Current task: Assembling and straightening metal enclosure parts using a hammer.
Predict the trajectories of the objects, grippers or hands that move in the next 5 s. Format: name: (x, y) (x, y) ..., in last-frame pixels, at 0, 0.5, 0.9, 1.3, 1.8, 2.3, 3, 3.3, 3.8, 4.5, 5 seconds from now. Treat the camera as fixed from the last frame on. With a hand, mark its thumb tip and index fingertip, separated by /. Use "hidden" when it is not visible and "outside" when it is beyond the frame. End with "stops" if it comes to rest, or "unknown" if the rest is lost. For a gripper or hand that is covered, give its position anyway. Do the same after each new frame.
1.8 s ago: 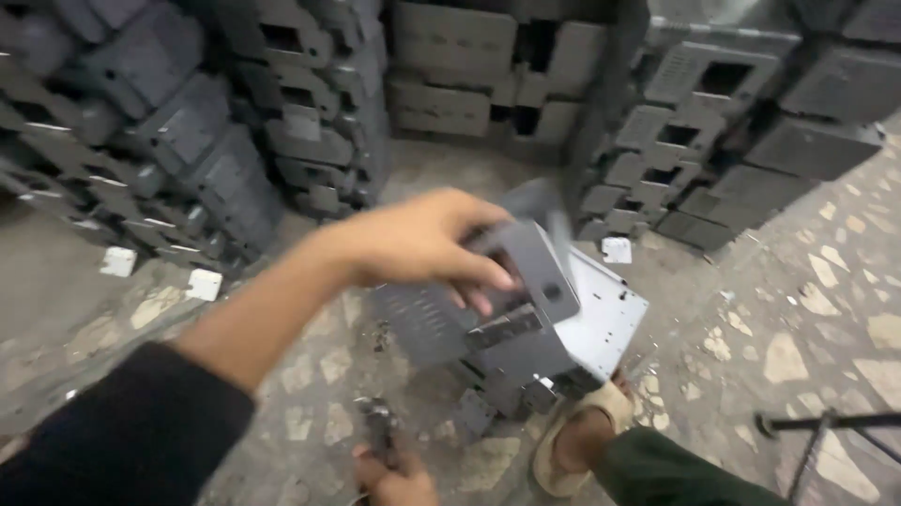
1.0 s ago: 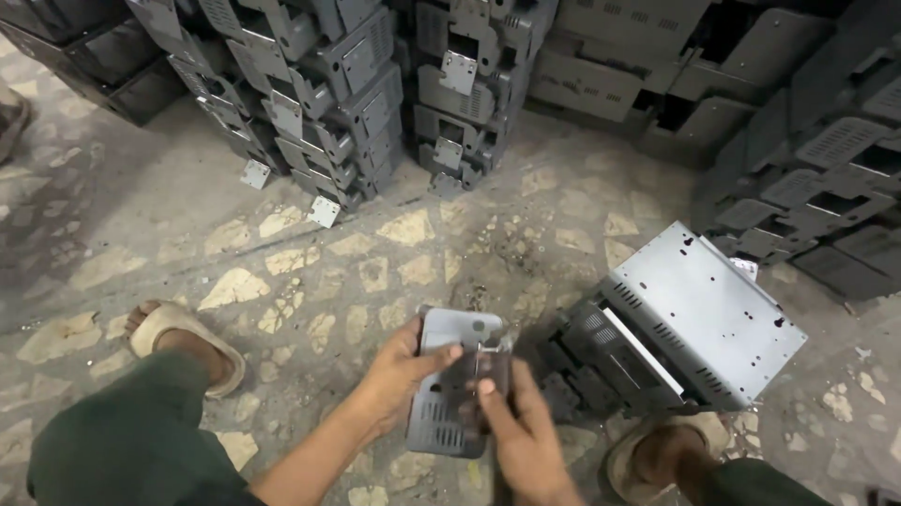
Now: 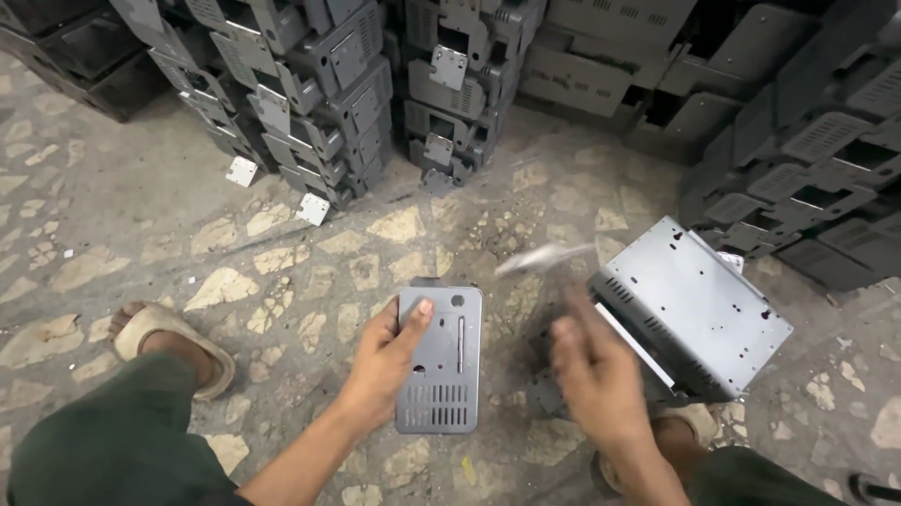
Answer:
gray vented metal enclosure: (438, 358) (433, 372) (438, 370) (440, 358) (437, 355) (445, 339) (400, 282) (410, 267) (409, 253) stops
steel hammer with dark handle: (574, 316) (556, 328) (588, 309) (573, 320) (553, 326) (557, 338) (538, 341) (549, 319) (524, 324) (528, 334) (540, 339)
left hand: (424, 309)/(436, 311) (420, 317)/(432, 319) (426, 312)/(439, 315) (437, 311)/(444, 311) (418, 299)/(431, 302) (472, 351)/(444, 341) (302, 254)/(350, 255) (310, 233)/(354, 240) (314, 211)/(354, 216) (321, 223)/(361, 222) (320, 225)/(358, 228)
right hand: (567, 329)/(576, 288) (553, 336)/(558, 294) (574, 327)/(577, 289) (571, 337)/(575, 297) (542, 343)/(554, 300) (515, 341)/(528, 355) (523, 359)/(532, 311) (529, 342)/(540, 293) (528, 331)/(541, 281) (526, 342)/(542, 297) (519, 350)/(544, 303)

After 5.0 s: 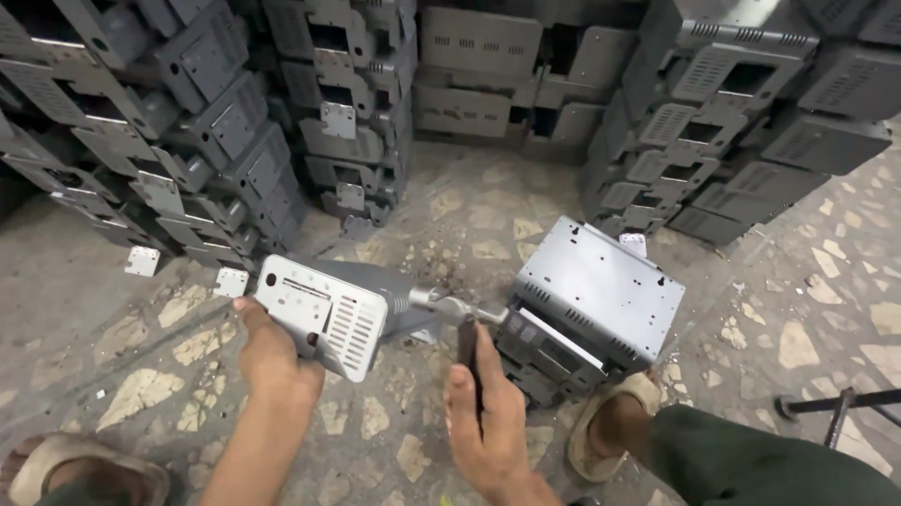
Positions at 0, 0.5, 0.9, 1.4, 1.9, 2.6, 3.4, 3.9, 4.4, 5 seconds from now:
gray vented metal enclosure: (338, 312) (332, 326) (325, 345) (315, 357) (315, 365) (374, 382) (439, 289) (329, 321) (350, 355) (354, 356)
steel hammer with dark handle: (467, 358) (442, 365) (478, 355) (465, 362) (434, 342) (461, 320) (523, 355) (469, 394) (479, 273) (455, 290)
left hand: (237, 303)/(280, 295) (243, 310)/(283, 307) (233, 309)/(276, 316) (237, 301)/(269, 335) (294, 321)/(290, 326) (381, 396)/(353, 362) (272, 334)/(349, 333) (238, 285)/(274, 287) (340, 295)/(336, 304) (336, 287)/(335, 300)
right hand: (450, 374)/(465, 324) (438, 373)/(447, 327) (455, 356)/(459, 362) (442, 372)/(466, 376) (412, 359)/(437, 351) (437, 321)/(441, 306) (527, 280)/(496, 279) (451, 354)/(450, 368) (463, 309)/(482, 256) (460, 316)/(467, 255)

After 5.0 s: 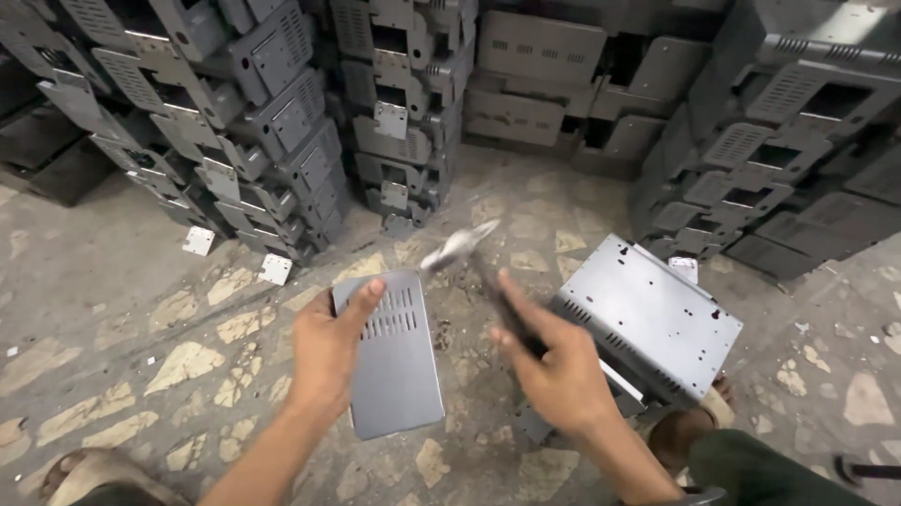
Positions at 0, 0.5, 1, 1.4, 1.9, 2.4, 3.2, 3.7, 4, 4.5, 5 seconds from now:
gray vented metal enclosure: (390, 354) (396, 344) (393, 347) (392, 346) (365, 314) (357, 300) (351, 293) (346, 292) (346, 291) (344, 295) (363, 331)
steel hammer with dark handle: (500, 298) (549, 259) (504, 305) (506, 304) (513, 307) (479, 344) (475, 343) (496, 317) (478, 334) (502, 317) (538, 341)
left hand: (379, 283)/(376, 295) (392, 278)/(388, 289) (388, 281)/(381, 293) (384, 274)/(378, 288) (311, 253)/(322, 274) (273, 247)/(304, 258) (259, 245)/(297, 248) (255, 246)/(291, 251) (260, 239)/(291, 251) (262, 239)/(292, 253) (376, 282)/(360, 301)
right hand: (502, 326)/(516, 263) (523, 300)/(543, 241) (506, 327)/(520, 270) (495, 339)/(520, 282) (489, 353)/(518, 289) (478, 369)/(502, 304) (475, 373)/(520, 302) (484, 351)/(511, 280) (484, 359)/(499, 288) (489, 353)/(498, 288) (496, 345)/(501, 339)

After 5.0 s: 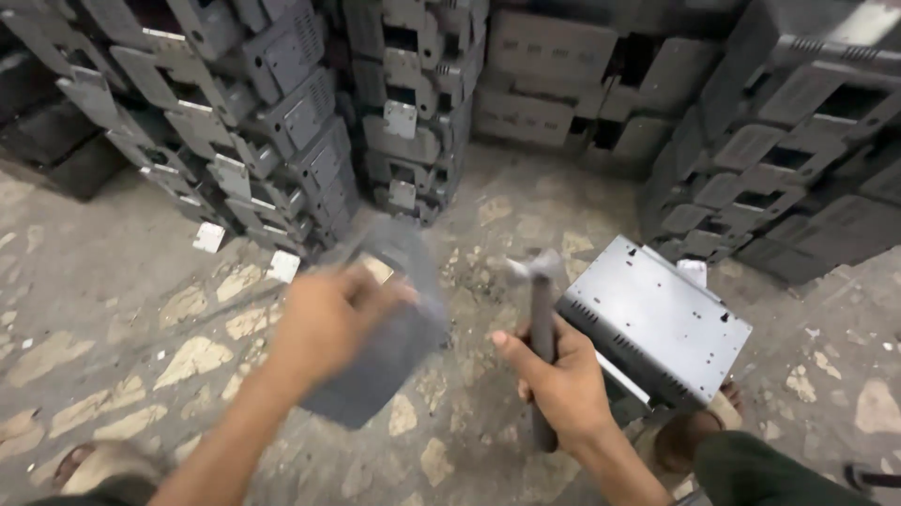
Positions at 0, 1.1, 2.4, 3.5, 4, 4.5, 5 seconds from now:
gray vented metal enclosure: (369, 326) (502, 275) (380, 335) (413, 395) (425, 389) (413, 395) (393, 409)
steel hammer with dark handle: (542, 337) (575, 352) (509, 364) (515, 324) (511, 328) (514, 328) (528, 346)
left hand: (383, 278)/(366, 297) (336, 313)/(388, 322) (285, 265)/(323, 286) (379, 295)/(391, 331) (379, 295)/(390, 337) (406, 307)/(404, 352) (442, 352)/(392, 367)
right hand: (500, 341)/(505, 336) (598, 289)/(552, 287) (498, 359)/(500, 356) (494, 321)/(513, 327) (487, 326)/(502, 336) (503, 321)/(522, 317) (506, 352)/(533, 351)

